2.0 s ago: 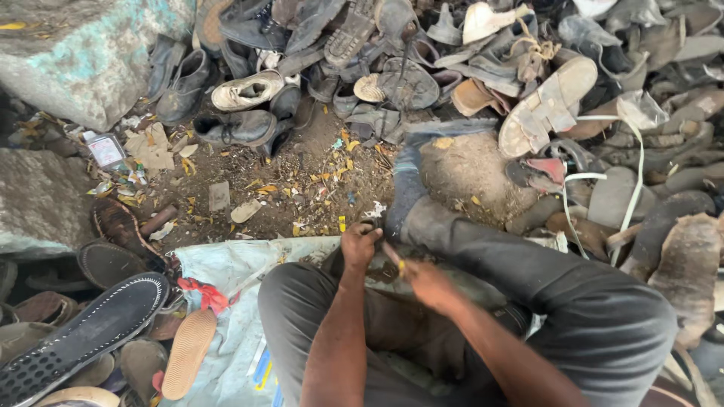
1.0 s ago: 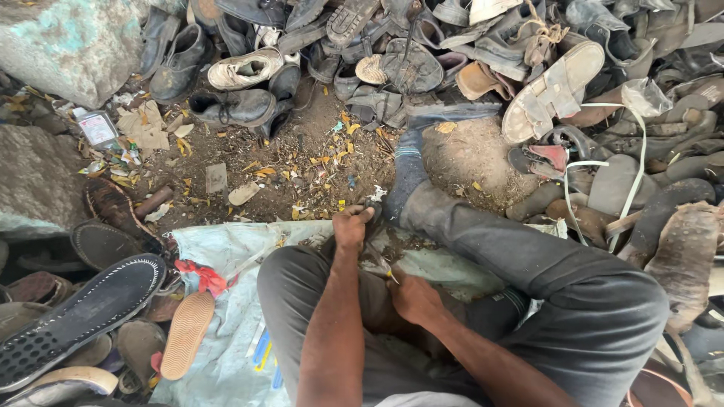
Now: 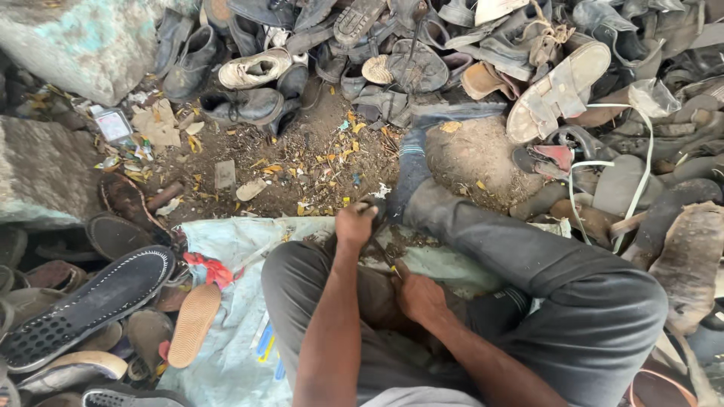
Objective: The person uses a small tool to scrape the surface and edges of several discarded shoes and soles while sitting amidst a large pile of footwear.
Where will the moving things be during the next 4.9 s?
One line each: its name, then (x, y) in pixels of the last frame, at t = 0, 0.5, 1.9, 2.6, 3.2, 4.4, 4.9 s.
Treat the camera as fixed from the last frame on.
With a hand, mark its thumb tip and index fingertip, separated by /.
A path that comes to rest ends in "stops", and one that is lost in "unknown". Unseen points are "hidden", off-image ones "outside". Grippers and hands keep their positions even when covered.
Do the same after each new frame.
knife with yellow-banded handle: (391, 266) (391, 268) (376, 258) (376, 266) (368, 267) (374, 210) (381, 232)
dark worn shoe with pale lining: (366, 218) (356, 216) (340, 198) (346, 207) (337, 207) (332, 207) (340, 215)
left hand: (377, 210)/(367, 208) (363, 230)/(351, 219) (352, 199)/(348, 204) (343, 195)/(343, 196) (335, 190)/(335, 193) (358, 221)/(346, 219) (357, 236)/(345, 223)
right hand: (394, 280)/(399, 259) (392, 279)/(394, 262) (379, 265)/(378, 258) (374, 277)/(376, 279) (366, 278)/(368, 263) (388, 225)/(377, 207) (401, 244)/(394, 241)

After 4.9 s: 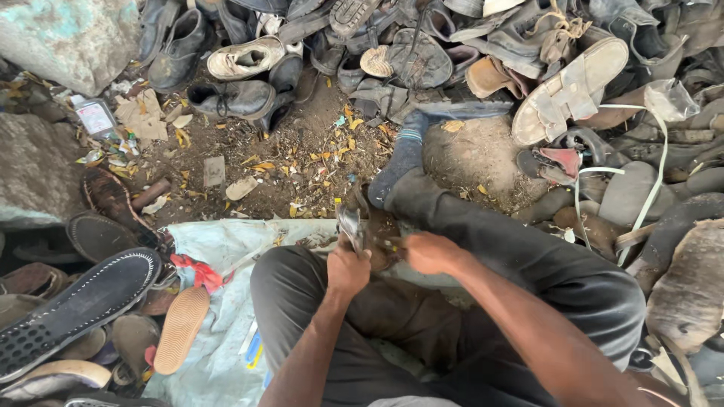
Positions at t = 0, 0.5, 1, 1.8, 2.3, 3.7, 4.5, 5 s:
knife with yellow-banded handle: (390, 245) (410, 250) (432, 255) (423, 239) (397, 246) (428, 240) (417, 268) (407, 238)
dark worn shoe with pale lining: (351, 230) (375, 257) (375, 224) hidden hidden hidden hidden hidden
brown shoe sole: (379, 232) (381, 225) (417, 230) (363, 221) (293, 175) hidden hidden hidden
dusty dark leather shoe: (462, 112) (462, 112) (462, 112) (462, 112) (462, 112) (346, 195) (377, 195) (366, 198)
left hand: (368, 251)/(355, 237) (381, 273)/(371, 264) (435, 263)/(435, 248) (355, 231)/(360, 232) (297, 179)/(293, 157) (337, 208)/(323, 202) (370, 215)/(365, 205) (361, 221)/(364, 218)
right hand: (410, 259)/(403, 254) (414, 265)/(405, 258) (434, 269)/(436, 246) (432, 263)/(434, 242) (409, 271)/(409, 251) (434, 265)/(436, 252) (426, 299)/(431, 267) (417, 257)/(416, 242)

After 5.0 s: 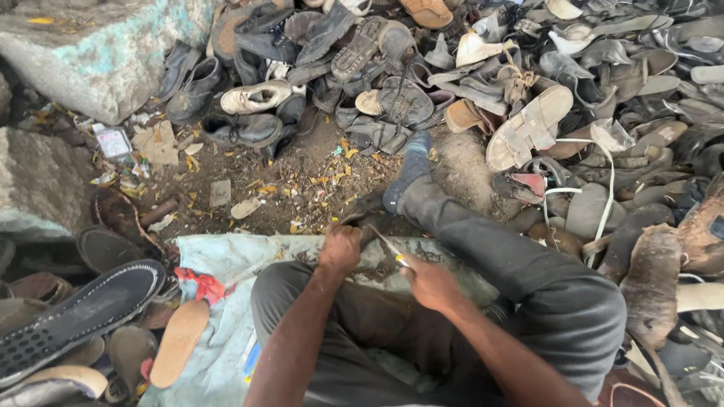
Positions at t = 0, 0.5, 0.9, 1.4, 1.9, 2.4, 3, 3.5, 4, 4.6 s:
knife with yellow-banded handle: (396, 253) (365, 235) (364, 239) (365, 250) (368, 252) (363, 265) (381, 284) (408, 302) (405, 300) (404, 285)
dusty dark leather shoe: (358, 219) (360, 218) (360, 217) (360, 221) (362, 221) (365, 221) (371, 229) (387, 236) (390, 235) (387, 230)
left hand: (353, 241)/(356, 239) (353, 243)/(356, 242) (355, 248)/(356, 250) (357, 246)/(354, 243) (357, 245)/(354, 241) (361, 245)/(358, 239) (381, 249)/(378, 244) (409, 247)/(405, 244) (403, 241)/(397, 240) (394, 265)/(405, 256)
right hand: (405, 271)/(404, 257) (378, 257)/(379, 243) (378, 260)/(379, 248) (385, 278)/(383, 258) (377, 264)/(375, 260) (367, 272)/(369, 284) (378, 297)/(375, 305) (406, 315)/(409, 307) (403, 312)/(402, 313) (402, 296)/(400, 306)

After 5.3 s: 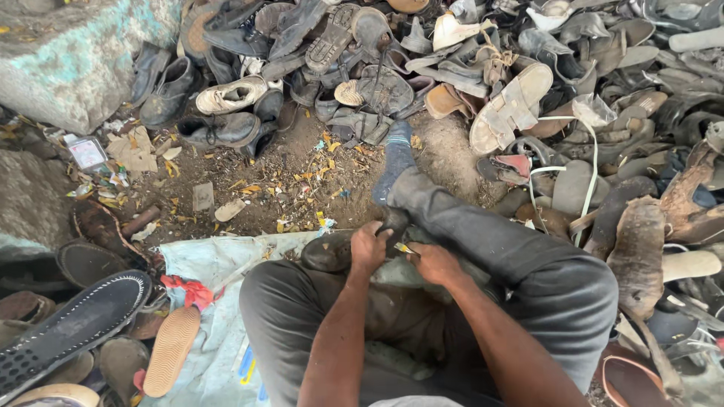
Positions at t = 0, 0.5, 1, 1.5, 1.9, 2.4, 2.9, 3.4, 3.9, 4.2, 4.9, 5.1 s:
knife with yellow-banded handle: (403, 248) (399, 248) (388, 252) (377, 263) (392, 284) (396, 270) (402, 258) (385, 239) (377, 256) (378, 288) (398, 266) (398, 279)
dusty dark leather shoe: (348, 245) (353, 240) (349, 239) (345, 236) (351, 237) (352, 229) (352, 223) (351, 223) (352, 225) (350, 225) (359, 225) (358, 225)
left hand: (390, 231)/(381, 224) (380, 223)/(376, 220) (366, 221)/(364, 227) (349, 218)/(349, 218) (372, 252)/(367, 232) (366, 232)/(359, 220) (374, 219)/(364, 218) (371, 223)/(368, 230) (364, 220)/(363, 225) (359, 216)/(358, 220) (387, 232)/(356, 227) (383, 230)/(354, 226)
right hand: (408, 257)/(408, 250) (406, 259)/(409, 256) (400, 274)/(398, 261) (393, 286)/(391, 274) (396, 298)/(397, 285) (401, 287)/(404, 282) (404, 275)/(405, 262) (386, 250)/(386, 245) (382, 275)/(382, 267) (388, 309)/(388, 300) (401, 277)/(400, 274) (401, 292)/(401, 291)

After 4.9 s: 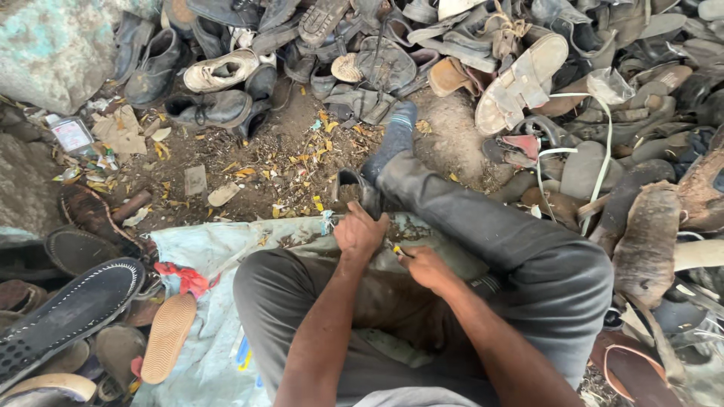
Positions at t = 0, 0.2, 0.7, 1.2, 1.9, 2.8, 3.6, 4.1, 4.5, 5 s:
knife with yellow-banded handle: (397, 249) (397, 262) (392, 284) (399, 291) (386, 263) (392, 215) (381, 210) (383, 225) (398, 263) (370, 231)
dusty dark leather shoe: (358, 207) (357, 207) (359, 211) (368, 215) (359, 222) (349, 222) (348, 218) (337, 217) (327, 222) (321, 227)
left hand: (386, 215)/(354, 209) (382, 212)/(353, 208) (380, 209)/(353, 215) (372, 211)/(370, 212) (347, 206)/(356, 211) (360, 200)/(351, 199) (362, 198)/(356, 200) (358, 199)/(351, 199) (348, 202)/(338, 202) (347, 204)/(335, 204)
right hand: (400, 260)/(400, 257) (400, 275)/(400, 274) (391, 298)/(393, 288) (395, 311)/(401, 290) (380, 273)/(389, 264) (399, 235)/(400, 215) (387, 223)/(384, 210) (392, 239)/(387, 226) (411, 274)/(404, 262) (378, 242)/(373, 231)

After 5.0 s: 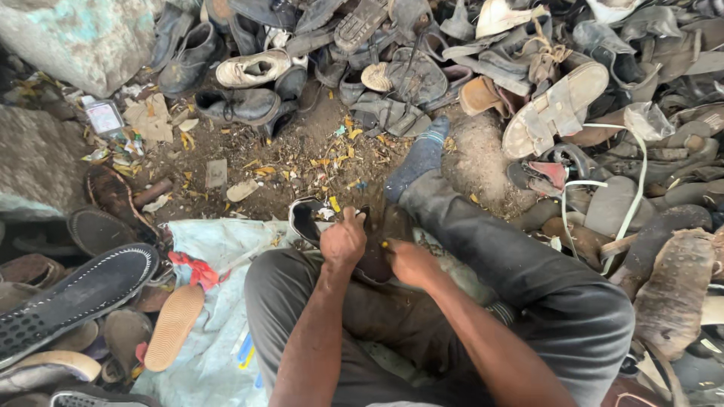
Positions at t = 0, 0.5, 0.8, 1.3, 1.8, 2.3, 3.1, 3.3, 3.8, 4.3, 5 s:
knife with yellow-banded handle: (385, 244) (391, 265) (418, 278) (436, 307) (429, 274) (409, 267) (407, 265) (417, 247) (433, 243) (396, 252) hidden
dusty dark leather shoe: (336, 235) (330, 247) (337, 263) (345, 297) (331, 229) (353, 224) (683, 321) hidden hidden hidden hidden
left hand: (364, 215)/(353, 214) (360, 229)/(348, 226) (374, 250)/(361, 251) (373, 283)/(362, 280) (353, 208)/(340, 202) (357, 227)/(346, 202) (620, 342)/(657, 313) (404, 240)/(391, 228) (364, 258)/(363, 242) (207, 256)/(193, 238) (461, 111)/(448, 106)
right hand: (391, 257)/(388, 245) (412, 277)/(403, 264) (432, 290)/(426, 278) (448, 309)/(442, 301) (430, 286)/(429, 275) (412, 280)/(408, 263) (416, 286)/(416, 271) (421, 273)/(424, 255) (434, 271)/(440, 250) (404, 278)/(406, 261) (394, 296)/(392, 274)

